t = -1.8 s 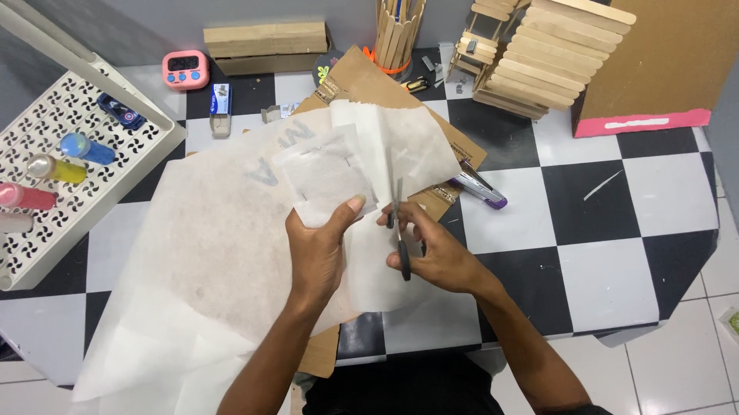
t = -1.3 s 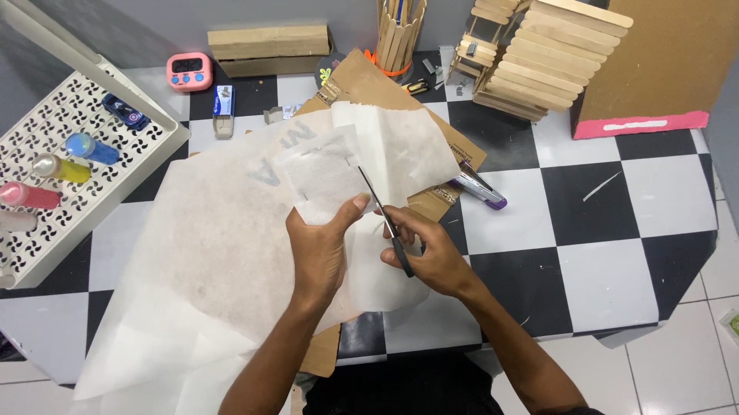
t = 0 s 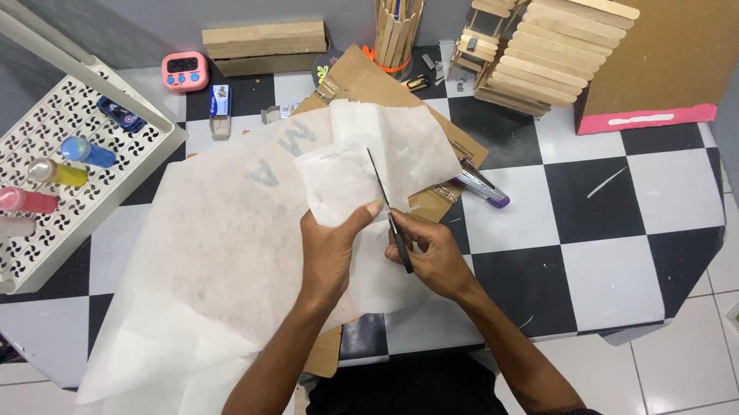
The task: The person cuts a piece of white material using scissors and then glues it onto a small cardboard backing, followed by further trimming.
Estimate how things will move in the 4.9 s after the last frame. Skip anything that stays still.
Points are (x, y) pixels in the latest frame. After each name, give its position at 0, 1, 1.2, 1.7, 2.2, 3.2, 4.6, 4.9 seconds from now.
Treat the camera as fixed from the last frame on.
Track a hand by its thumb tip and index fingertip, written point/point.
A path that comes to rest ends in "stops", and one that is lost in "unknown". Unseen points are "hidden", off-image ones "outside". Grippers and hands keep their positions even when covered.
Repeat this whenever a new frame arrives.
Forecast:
black-handled scissors: (391, 217) (392, 209) (395, 209) (417, 192) (451, 158) (407, 186) (390, 231) (392, 232)
small white fabric-covered square: (339, 182) (347, 183) (352, 186) (357, 194) (362, 188) (335, 176) stops
left hand: (383, 204)/(362, 191) (384, 210)/(369, 196) (390, 210)/(375, 198) (386, 218)/(373, 202) (367, 218)/(363, 219) (364, 200)/(364, 198) (375, 196)/(370, 202) (375, 195)/(370, 201)
right hand: (381, 248)/(382, 206) (380, 239)/(384, 201) (386, 236)/(387, 201) (401, 220)/(401, 193) (409, 192)/(424, 156) (384, 211)/(387, 184) (367, 256)/(371, 216) (370, 259)/(372, 218)

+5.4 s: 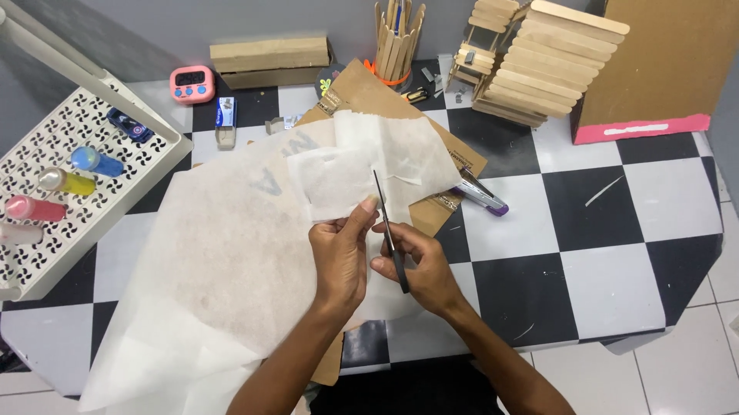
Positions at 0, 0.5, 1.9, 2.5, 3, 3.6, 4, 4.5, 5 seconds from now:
black-handled scissors: (389, 236) (389, 234) (402, 224) (440, 200) (450, 194) (398, 247) (395, 246) (395, 246) (394, 238)
small white fabric-covered square: (333, 183) (336, 186) (358, 198) (363, 184) (377, 189) (342, 184) (343, 185) (340, 184) (346, 186)
left hand: (376, 205)/(370, 208) (376, 212)/(368, 212) (388, 222)/(384, 218) (376, 220)/(375, 220) (404, 222)/(402, 217) (379, 214)/(377, 217) (381, 213)/(378, 212) (380, 210)/(378, 217) (381, 221)/(378, 231)
right hand: (370, 264)/(373, 228) (371, 262)/(375, 234) (379, 248)/(383, 232) (405, 217)/(413, 195) (406, 214)/(418, 191) (372, 270)/(374, 229) (373, 268)/(372, 231) (373, 269)/(373, 236) (375, 261)/(377, 238)

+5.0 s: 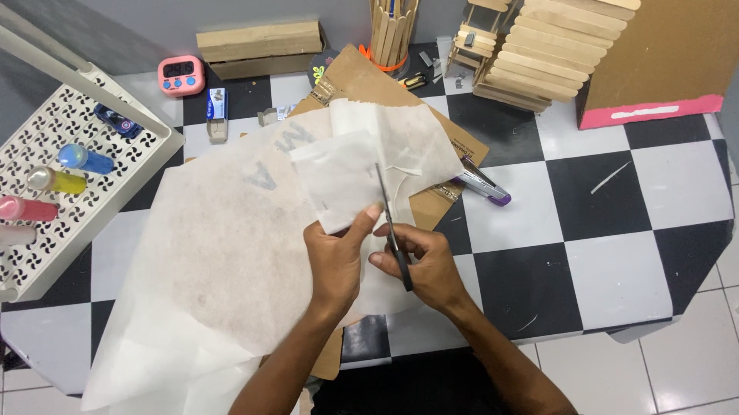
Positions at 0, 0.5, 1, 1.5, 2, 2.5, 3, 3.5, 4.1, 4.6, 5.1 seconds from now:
black-handled scissors: (391, 233) (393, 231) (401, 224) (407, 219) (418, 208) (459, 188) (418, 204) (384, 247) (391, 240) (391, 239) (397, 233)
small white fabric-covered square: (339, 181) (344, 186) (357, 190) (362, 194) (364, 199) (376, 193) (352, 199) (318, 184) (328, 188) (328, 189) (339, 193)
left hand: (376, 217)/(374, 226) (381, 216)/(378, 222) (396, 215)/(394, 219) (407, 219)/(401, 240) (397, 227)/(388, 243) (366, 228)/(370, 233) (380, 215)/(379, 213) (354, 210)/(357, 203) (364, 217)/(361, 208) (364, 218)/(360, 208) (371, 225)/(367, 215)
right hand: (372, 257)/(374, 233) (375, 257)/(378, 235) (378, 249)/(383, 229) (382, 245)/(385, 228) (388, 233)/(395, 221) (410, 209)/(429, 186) (385, 226)/(399, 203) (361, 270)/(363, 227) (367, 263)/(367, 233) (368, 262)/(370, 239) (372, 258)/(375, 240)

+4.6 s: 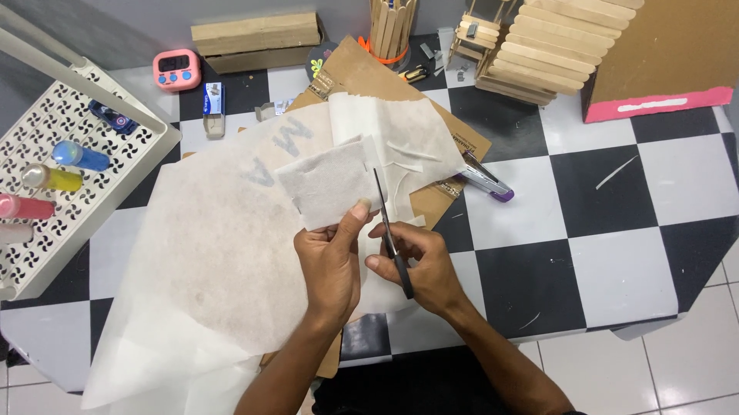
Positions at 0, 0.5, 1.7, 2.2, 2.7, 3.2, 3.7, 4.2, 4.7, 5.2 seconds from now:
black-handled scissors: (390, 239) (396, 232) (407, 223) (409, 216) (429, 199) (409, 234) (412, 227) stops
small white fabric-covered square: (327, 184) (338, 189) (359, 195) (365, 198) (344, 189) (374, 193) (454, 195) (562, 197) (559, 212) (563, 213)
left hand: (363, 214)/(359, 204) (371, 221)/(367, 211) (396, 223)/(393, 221) (393, 223)/(390, 230) (359, 216)/(359, 227) (382, 214)/(379, 219) (444, 215)/(440, 209) (541, 223)/(534, 181) (527, 232)/(526, 209) (482, 213)/(490, 207)
right hand: (367, 260)/(370, 236) (371, 256)/(375, 237) (380, 242)/(384, 233) (384, 236)/(387, 229) (411, 223)/(442, 178) (405, 232)/(415, 208) (498, 202)/(490, 185) (583, 221)/(590, 207) (579, 234)/(592, 219) (536, 209)/(539, 192)

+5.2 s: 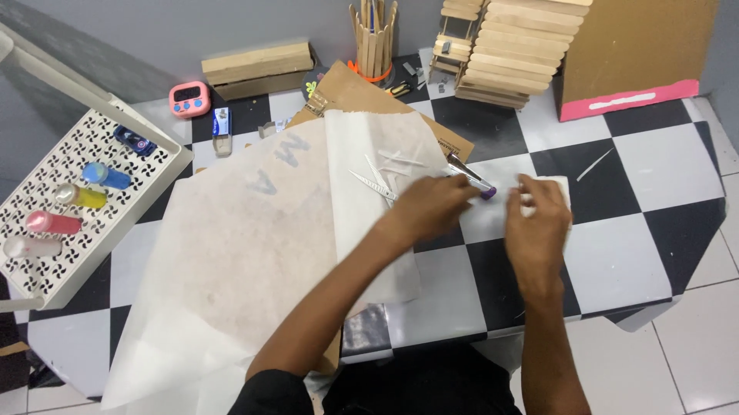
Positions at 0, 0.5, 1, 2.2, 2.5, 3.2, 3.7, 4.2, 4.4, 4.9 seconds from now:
black-handled scissors: (381, 191) (381, 191) (361, 189) (380, 191) (391, 183) (391, 183) (391, 183) (391, 183) (391, 183) hidden
large white fabric sheet: (247, 259) (249, 254) (246, 257) (234, 254) (234, 254) (236, 254) (227, 252) (230, 252) (232, 251) (282, 240)
small brown cardboard square: (417, 207) (417, 207) (417, 207) (417, 207) (417, 207) (390, 210) (412, 187) (349, 141) (336, 146) (439, 136)
left hand: (466, 203)/(473, 197) (361, 205)/(365, 180) (378, 198)/(357, 133) (264, 154)/(265, 147) (257, 151)/(261, 152) (267, 151)/(275, 142) (252, 152)/(241, 126) (273, 160)/(276, 135) (287, 163)/(294, 140) (276, 160)/(272, 142)
right hand: (516, 196)/(517, 180) (425, 183)/(423, 173) (377, 169)/(374, 170) (394, 207)/(395, 189) (403, 209)/(402, 197) (387, 227)/(385, 222) (464, 166)/(452, 163) (378, 165)/(368, 169) (328, 210)/(330, 160) (402, 154)/(403, 154)

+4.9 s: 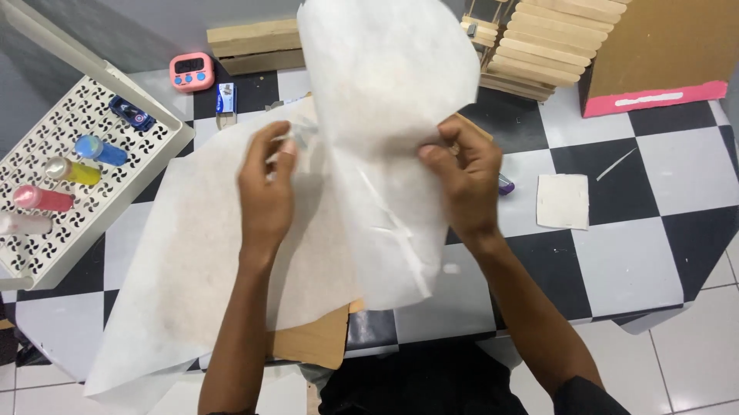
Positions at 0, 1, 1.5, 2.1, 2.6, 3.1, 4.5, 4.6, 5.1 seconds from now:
large white fabric sheet: (294, 231) (296, 240) (318, 231) (312, 240) (320, 238) (320, 240) (317, 235) stops
small brown cardboard square: (471, 127) hidden hidden (476, 119) (440, 118) (436, 124) (448, 116) stops
left hand: (292, 144)/(287, 124) (345, 81)/(343, 66) (428, 84)/(402, 89) (388, 89)/(388, 82) (398, 84)/(416, 93) (420, 119)/(416, 111) (438, 98)/(389, 105) (440, 98)/(384, 104) (437, 95)/(381, 102)
right hand: (429, 144)/(429, 144) (460, 167)/(484, 180) (456, 170)/(449, 165) (507, 135)/(527, 111) (473, 128)/(485, 109) (468, 127)/(488, 103) (482, 121)/(493, 104) stops

